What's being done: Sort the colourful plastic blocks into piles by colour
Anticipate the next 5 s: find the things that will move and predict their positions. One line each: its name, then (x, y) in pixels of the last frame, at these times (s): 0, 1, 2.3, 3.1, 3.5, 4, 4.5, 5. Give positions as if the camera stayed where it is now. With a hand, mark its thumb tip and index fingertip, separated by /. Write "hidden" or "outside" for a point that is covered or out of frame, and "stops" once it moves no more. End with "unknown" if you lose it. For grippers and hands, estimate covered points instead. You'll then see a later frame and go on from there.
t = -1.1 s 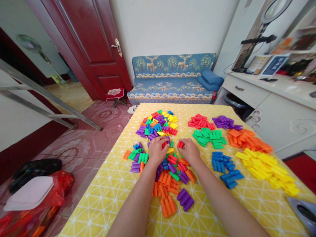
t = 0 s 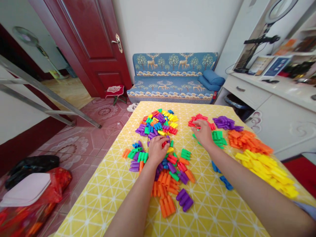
green plastic block: (186, 155) (186, 153) (207, 134) hidden hidden hidden hidden hidden
bunch of mixed-colour blocks: (154, 161) (154, 161) (153, 156) (157, 161) (160, 161) (167, 158) (168, 158) (169, 162)
left hand: (168, 144)/(169, 140) (176, 150)/(182, 148) (208, 134)/(209, 133) (133, 138)/(133, 135) (151, 148)/(150, 141) (169, 153)/(176, 142) (163, 146)/(163, 137) (166, 147)/(167, 145)
right hand: (193, 128)/(192, 123) (187, 157)/(185, 149) (170, 163)/(168, 155) (170, 163)/(168, 151) (172, 160)/(175, 145) (176, 158)/(180, 142) (188, 153)/(186, 146) (182, 149)/(177, 144)

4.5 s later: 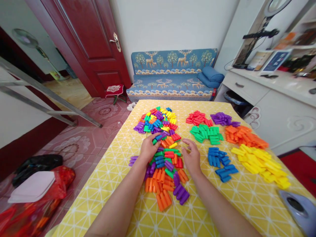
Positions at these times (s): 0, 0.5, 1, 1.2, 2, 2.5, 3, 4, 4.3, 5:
green plastic block: hidden (178, 143) (187, 139) (202, 135) (205, 132) hidden hidden hidden hidden hidden
orange plastic block: (169, 141) (169, 141) (169, 141) (169, 141) (169, 141) (171, 141) (171, 141) (212, 124) (247, 129) hidden
left hand: (160, 142)/(161, 133) (163, 144)/(164, 141) (163, 143)/(164, 141) (163, 143)/(164, 140) (163, 143)/(164, 141) (161, 144)/(165, 139) (167, 147)/(167, 140) stops
right hand: (184, 149)/(182, 142) (179, 144)/(174, 140) (187, 141)/(188, 138) (200, 132)/(203, 134) (210, 131)/(214, 125) (172, 145)/(173, 137) (171, 144)/(172, 138) (209, 128)/(214, 122) (243, 130)/(249, 128) (187, 158)/(179, 153)

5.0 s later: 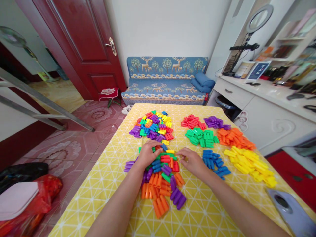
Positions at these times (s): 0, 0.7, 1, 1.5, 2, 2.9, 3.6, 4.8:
blue plastic block: (164, 147) (166, 146) (166, 146) (192, 155) (196, 154) stops
bunch of blue blocks: (215, 164) (215, 164) (215, 164) (215, 164) (215, 162) (208, 159) (206, 156) (209, 165)
right hand: (183, 161)/(175, 156) (162, 147)/(162, 142) (163, 146)/(163, 146) (192, 151)/(198, 156) (206, 162)/(223, 150) (209, 145)/(210, 144) (198, 153)/(199, 148) (197, 143)/(196, 145)

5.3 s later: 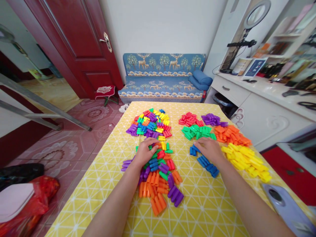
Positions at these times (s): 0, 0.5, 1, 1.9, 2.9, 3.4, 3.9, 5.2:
green plastic block: (169, 151) (169, 151) (171, 153) (186, 133) hidden hidden hidden hidden
small green plastic block: (168, 146) (168, 146) (169, 147) (173, 141) (196, 130) hidden hidden hidden
red plastic block: hidden hidden hidden hidden hidden hidden (161, 140) (176, 124)
left hand: (158, 146)/(161, 143) (158, 146)/(161, 143) (158, 146)/(161, 143) (158, 146)/(161, 143) (158, 146)/(161, 143) (158, 150)/(159, 141) (158, 137)/(157, 135) (173, 126)/(177, 122)
right hand: (195, 142)/(195, 145) (171, 154)/(165, 143) (173, 155)/(170, 153) (186, 135)/(183, 133) (193, 130)/(193, 127) (162, 158)/(168, 142) (165, 139)/(165, 131) (172, 139)/(172, 136)

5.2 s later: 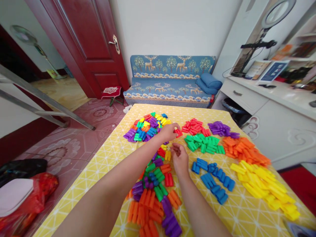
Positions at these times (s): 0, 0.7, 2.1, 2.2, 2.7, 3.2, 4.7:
red plastic block: (178, 132) (185, 131) hidden hidden hidden hidden hidden
red plastic block: (161, 152) (161, 152) (164, 150) (165, 151) (164, 152) (165, 147) (178, 126)
yellow plastic block: (168, 155) (168, 155) (170, 153) (171, 153) (169, 154) hidden (162, 151)
left hand: (174, 134)/(179, 130) (177, 135)/(183, 135) (158, 154)/(166, 146) (159, 153)/(165, 147) (161, 154)/(163, 150) (166, 151)/(166, 141) (178, 128)/(178, 124)
right hand: (173, 149)/(173, 145) (173, 149)/(174, 144) (169, 156)/(168, 147) (169, 156)/(168, 147) (165, 154)/(164, 148) stops

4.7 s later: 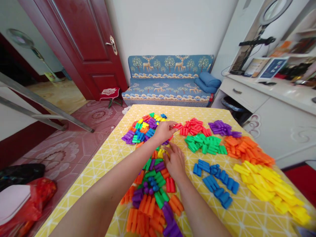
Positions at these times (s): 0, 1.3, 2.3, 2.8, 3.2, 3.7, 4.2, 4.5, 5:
yellow plastic block: (161, 153) (167, 155) (168, 155) hidden hidden hidden hidden hidden hidden
blue plastic block: hidden (141, 137) (151, 135) (160, 149) (160, 152) (160, 152) (194, 165) (196, 171) hidden
left hand: (177, 129)/(177, 125) (130, 140)/(132, 135) (155, 140)/(156, 129) (156, 154)/(159, 147) (159, 158)/(159, 144) (154, 152)/(156, 148) (154, 152)/(156, 147) (153, 151)/(155, 147) (154, 153)/(158, 147)
right hand: (165, 154)/(163, 147) (165, 153)/(164, 148) (165, 154)/(165, 145) (164, 152)/(163, 145) (161, 154)/(159, 148) (162, 156)/(161, 150) (200, 165)/(191, 160) (191, 169)/(190, 167) (157, 159)/(158, 147)

